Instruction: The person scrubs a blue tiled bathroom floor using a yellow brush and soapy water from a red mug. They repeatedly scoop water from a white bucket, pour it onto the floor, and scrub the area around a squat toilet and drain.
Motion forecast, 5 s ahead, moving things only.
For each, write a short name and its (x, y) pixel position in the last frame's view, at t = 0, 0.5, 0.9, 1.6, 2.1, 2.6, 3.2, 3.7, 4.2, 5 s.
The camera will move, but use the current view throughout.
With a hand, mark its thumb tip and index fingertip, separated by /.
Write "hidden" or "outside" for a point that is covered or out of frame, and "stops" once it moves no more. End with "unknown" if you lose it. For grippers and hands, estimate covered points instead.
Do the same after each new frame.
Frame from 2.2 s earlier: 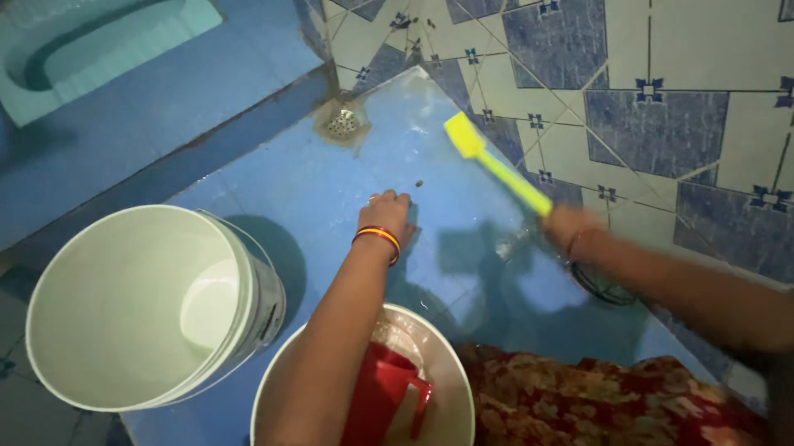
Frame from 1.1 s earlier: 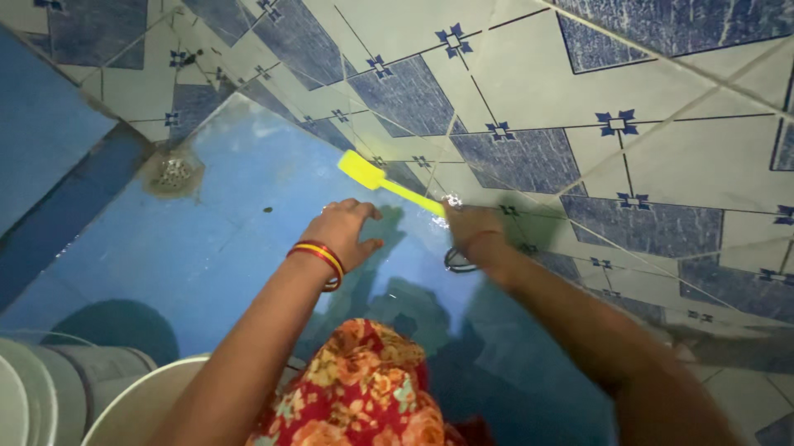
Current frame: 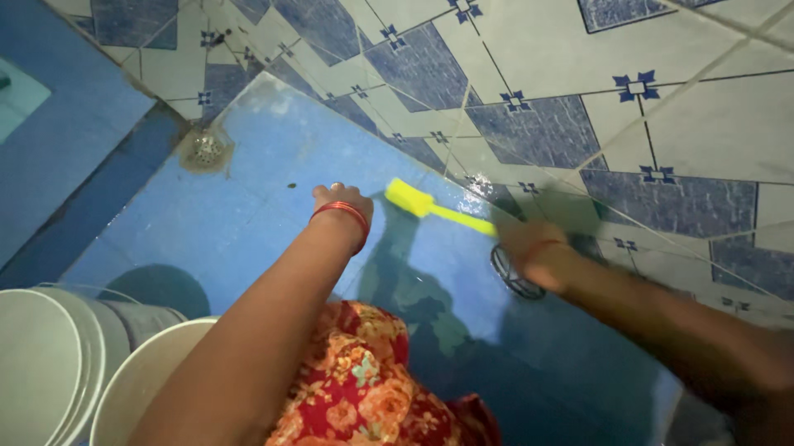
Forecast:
yellow long-handled scrub brush: (444, 213) (513, 223) (425, 179) (467, 217) (256, 196) (375, 148) (407, 161) (252, 125) (238, 137) (322, 127)
left hand: (350, 241)/(356, 217) (354, 239)/(358, 220) (355, 245)/(361, 225) (342, 251)/(347, 228) (352, 233)/(345, 216) (355, 242)/(357, 218) (363, 245)/(364, 229) (285, 228)/(279, 206) (274, 223)/(270, 196) (283, 236)/(284, 205)
right hand: (509, 243)/(506, 235) (601, 257)/(584, 234) (481, 212)/(477, 201) (533, 255)/(527, 234) (315, 221)/(316, 206) (426, 191)/(422, 173) (466, 204)/(461, 193) (280, 165)/(286, 169) (275, 176)/(275, 174) (371, 159)/(370, 153)

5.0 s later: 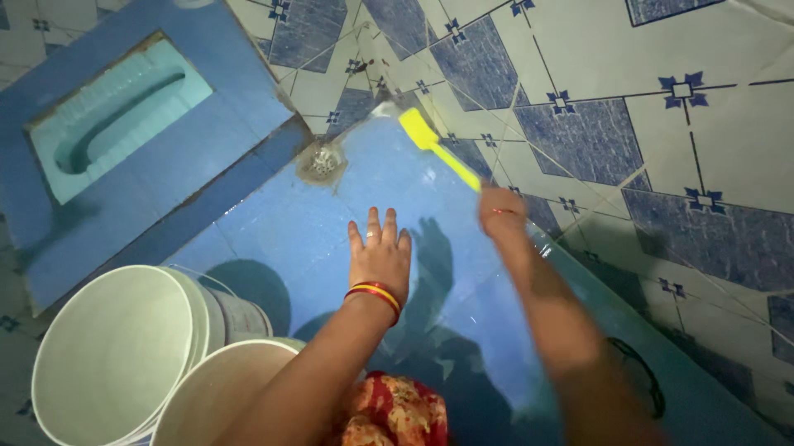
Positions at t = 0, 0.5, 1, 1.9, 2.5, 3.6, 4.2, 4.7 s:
yellow long-handled scrub brush: (445, 155) (487, 183) (375, 170) (378, 171) (531, 199) (497, 163) (474, 152) (478, 172)
white bucket with a red mug inside: (238, 399) (238, 399) (238, 399) (238, 399) (238, 399) (303, 367) (383, 286) (393, 322)
left hand: (395, 258)/(401, 228) (407, 264)/(411, 238) (394, 230)/(382, 200) (371, 241)/(363, 214) (394, 239)/(387, 212) (343, 278)/(341, 256) (369, 215)/(354, 205) (398, 223)/(366, 235)
right hand: (488, 192)/(487, 186) (540, 210)/(539, 213) (424, 189)/(424, 186) (421, 192)/(426, 196) (566, 219)/(568, 215) (558, 168)/(560, 168) (517, 166)/(522, 165) (527, 194)/(535, 193)

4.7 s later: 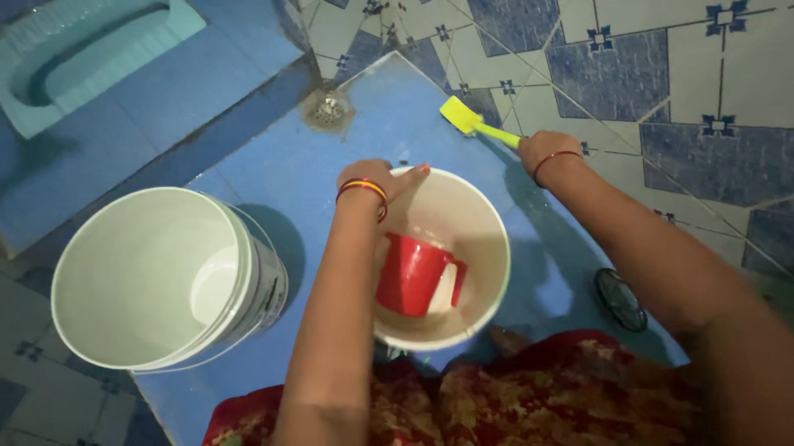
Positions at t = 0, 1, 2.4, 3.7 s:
yellow long-handled scrub brush: (486, 129) (512, 14) (406, 81) (403, 84)
white bucket with a red mug inside: (422, 258) (443, 290) stops
left hand: (425, 165)/(384, 181) (465, 165)/(442, 165) (394, 113)/(377, 105) (358, 129)/(359, 128)
right hand: (533, 150)/(537, 152) (547, 80)/(535, 43) (429, 114)/(436, 111) (420, 119)/(424, 120)

